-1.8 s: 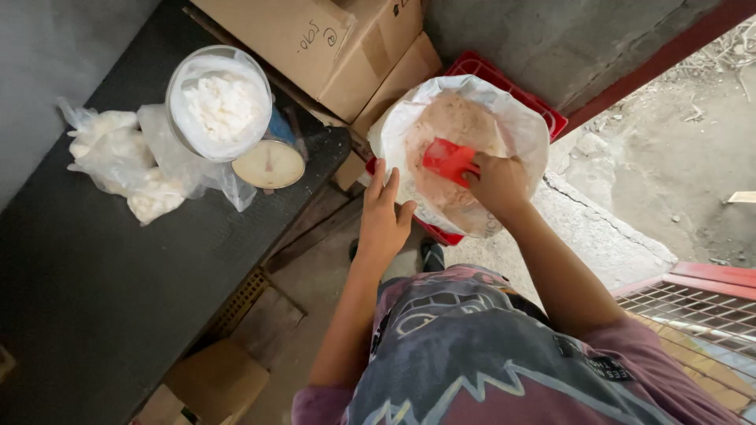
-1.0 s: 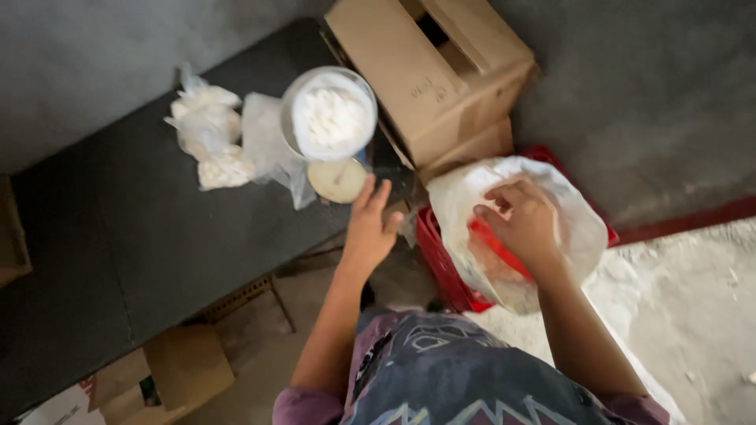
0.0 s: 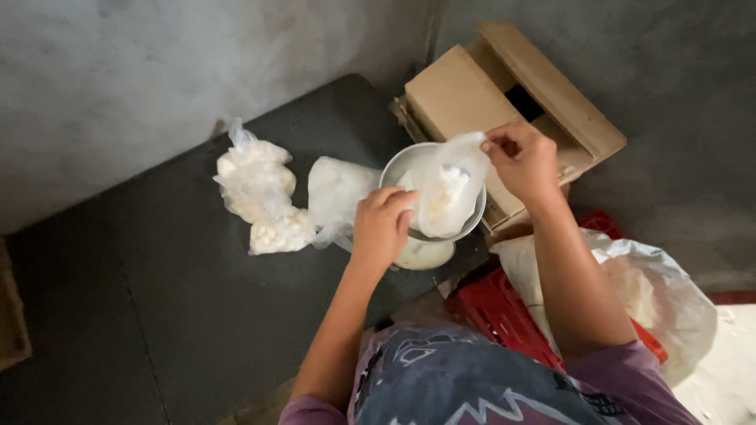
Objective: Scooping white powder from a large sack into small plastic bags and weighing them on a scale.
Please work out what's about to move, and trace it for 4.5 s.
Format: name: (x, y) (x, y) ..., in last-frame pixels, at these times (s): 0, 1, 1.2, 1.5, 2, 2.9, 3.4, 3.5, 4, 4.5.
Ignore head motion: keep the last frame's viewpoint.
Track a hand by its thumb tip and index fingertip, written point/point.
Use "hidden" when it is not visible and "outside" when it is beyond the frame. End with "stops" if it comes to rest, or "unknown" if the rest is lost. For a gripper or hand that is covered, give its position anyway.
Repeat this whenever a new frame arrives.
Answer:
small clear plastic bag of white powder: (445, 191) (442, 183) (432, 185) (436, 179) (453, 158) (436, 161) (427, 176) (421, 173) (426, 163) (441, 172)
left hand: (409, 214)/(416, 195) (426, 228)/(430, 186) (411, 203)/(412, 201) (418, 168)/(419, 160) (460, 173)/(434, 137) (427, 174)/(418, 166) (454, 169)/(438, 141) (448, 169)/(437, 147) (440, 177)/(440, 169) (457, 171)/(461, 173)
right hand: (484, 145)/(489, 135) (480, 204)/(479, 148) (453, 225)/(442, 165) (453, 181)/(446, 168) (441, 152)/(434, 134) (446, 139)/(451, 71) (429, 169)/(421, 148) (433, 164)/(418, 149) (446, 168)/(448, 121) (461, 122)/(447, 120)

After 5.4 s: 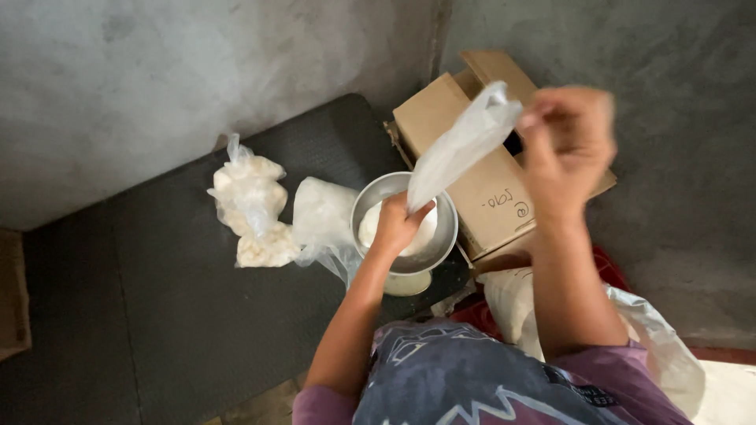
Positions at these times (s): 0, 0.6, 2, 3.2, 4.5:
small clear plastic bag of white powder: (416, 203) (403, 213) (418, 228) (428, 205) (414, 208)
left hand: (433, 204)/(427, 194) (434, 206)/(428, 202) (426, 211)/(413, 206) (421, 210)/(423, 211) (419, 211)/(427, 208)
right hand: (529, 110)/(539, 104) (489, 173)/(511, 132) (469, 226)/(457, 231) (405, 279)/(402, 280) (433, 230)/(441, 214)

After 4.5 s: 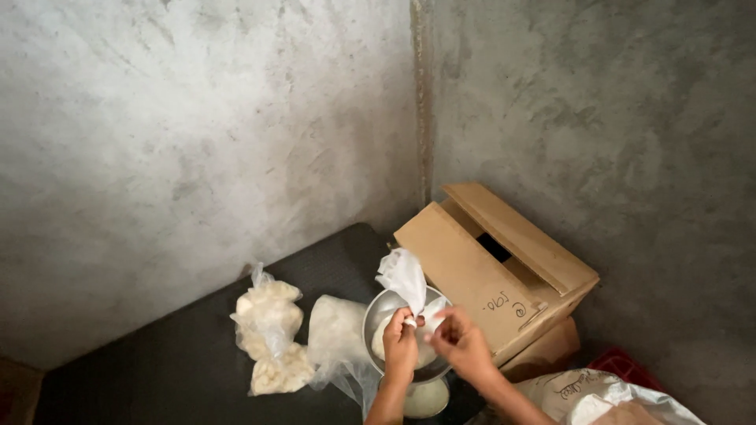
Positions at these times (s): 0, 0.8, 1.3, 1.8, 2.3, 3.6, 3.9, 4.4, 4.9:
small clear plastic bag of white powder: (408, 316) (422, 326) (414, 317) (411, 317) (430, 328) (220, 392) (178, 389) (163, 345) (184, 322)
left hand: (413, 319)/(420, 315) (419, 326)/(417, 318) (427, 327)/(418, 325) (427, 326)/(422, 323) (421, 324)/(417, 314) (234, 396)/(233, 399) (191, 391)/(191, 390) (183, 350)/(188, 353) (190, 358)/(183, 345)
right hand: (428, 337)/(434, 320) (429, 327)/(431, 322) (429, 325)/(433, 320) (432, 326)/(432, 317) (434, 314)/(433, 311) (232, 378)/(231, 378) (181, 373)/(183, 375) (172, 340)/(174, 339) (198, 378)/(199, 363)

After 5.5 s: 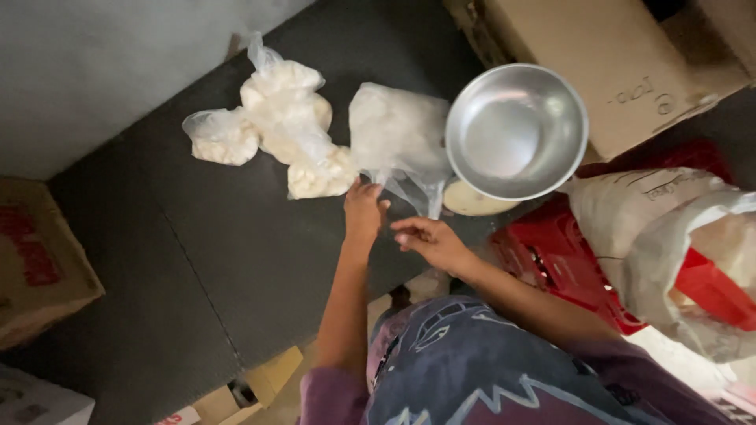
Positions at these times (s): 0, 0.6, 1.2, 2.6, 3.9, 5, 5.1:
small translucent plastic bag: hidden (440, 234) (467, 239) (491, 244) (499, 125) (522, 125) (519, 131)
left hand: (383, 203)/(379, 186) (449, 224)/(443, 216) (473, 234)/(475, 223) (453, 220)/(453, 207) (469, 165)/(471, 119) (500, 174)/(503, 129) (493, 172)/(497, 134)
right hand: (402, 240)/(394, 228) (471, 229)/(464, 225) (509, 235)/(501, 226) (556, 270)/(565, 251) (601, 152)/(586, 94) (526, 175)/(524, 133) (544, 162)/(537, 146)

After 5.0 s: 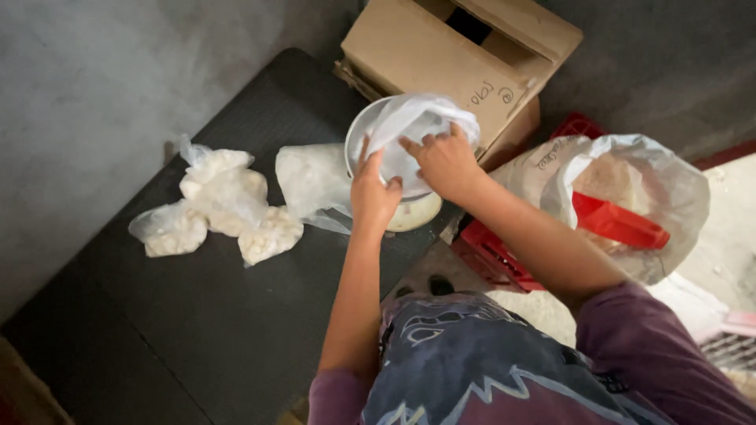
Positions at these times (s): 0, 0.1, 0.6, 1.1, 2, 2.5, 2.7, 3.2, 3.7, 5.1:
red plastic scoop: (618, 222) (618, 222) (618, 222) (618, 222) (618, 222) (618, 222) (618, 222) (636, 203) (629, 198) (652, 219)
small translucent plastic bag: (416, 136) (417, 141) (418, 139) (369, 154) stops
large white sack of powder: (626, 207) (626, 207) (626, 207) (626, 207) (626, 182) (654, 188) (636, 195) (630, 196) (626, 199) (603, 203)
left hand: (398, 182)/(384, 144) (394, 182)/(382, 150) (406, 184)/(393, 142) (417, 181)/(405, 152) (526, 181)/(517, 180) (547, 184)/(538, 188) (554, 193)/(537, 200) (562, 198)/(540, 206) (558, 199)/(536, 207) (537, 210)/(522, 191)
right hand: (421, 176)/(406, 142) (433, 160)/(424, 148) (411, 171)/(392, 162) (577, 205)/(571, 189) (701, 170)/(702, 180) (735, 184)/(754, 177) (643, 205)/(656, 187) (627, 216)/(646, 209) (622, 214)/(639, 215) (668, 239)/(683, 230)

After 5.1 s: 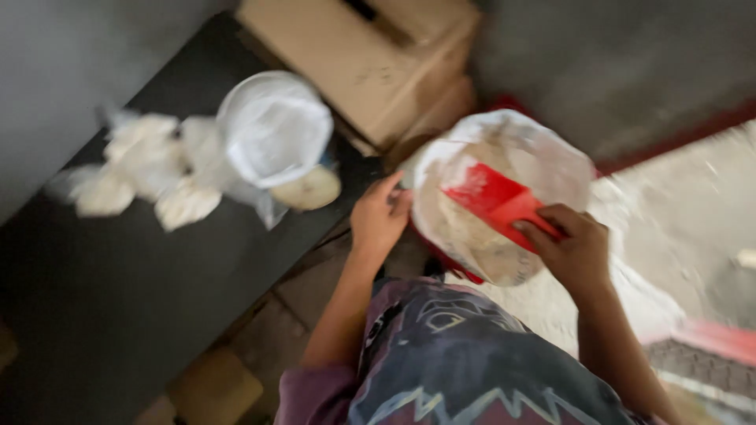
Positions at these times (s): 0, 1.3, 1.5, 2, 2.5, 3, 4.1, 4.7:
red plastic scoop: (499, 204) (259, 151) (251, 135) (226, 114) (265, 125) (375, 142) (537, 189) (508, 226)
small translucent plastic bag: (278, 133) (296, 129) (298, 123) (295, 126) (275, 127) (279, 117) stops
left hand: (409, 192)/(399, 173) (251, 168)/(237, 145) (250, 159)/(236, 131) (249, 156)/(236, 120) (234, 152)/(206, 114) (310, 155)/(298, 120) (449, 188)/(447, 155) (445, 222)/(449, 187)
right hand: (520, 226)/(537, 217) (278, 163)/(280, 137) (268, 146)/(272, 134) (247, 124)/(248, 123) (298, 142)/(305, 125) (406, 169)/(419, 157) (552, 218)/(573, 214) (520, 236)/(524, 235)

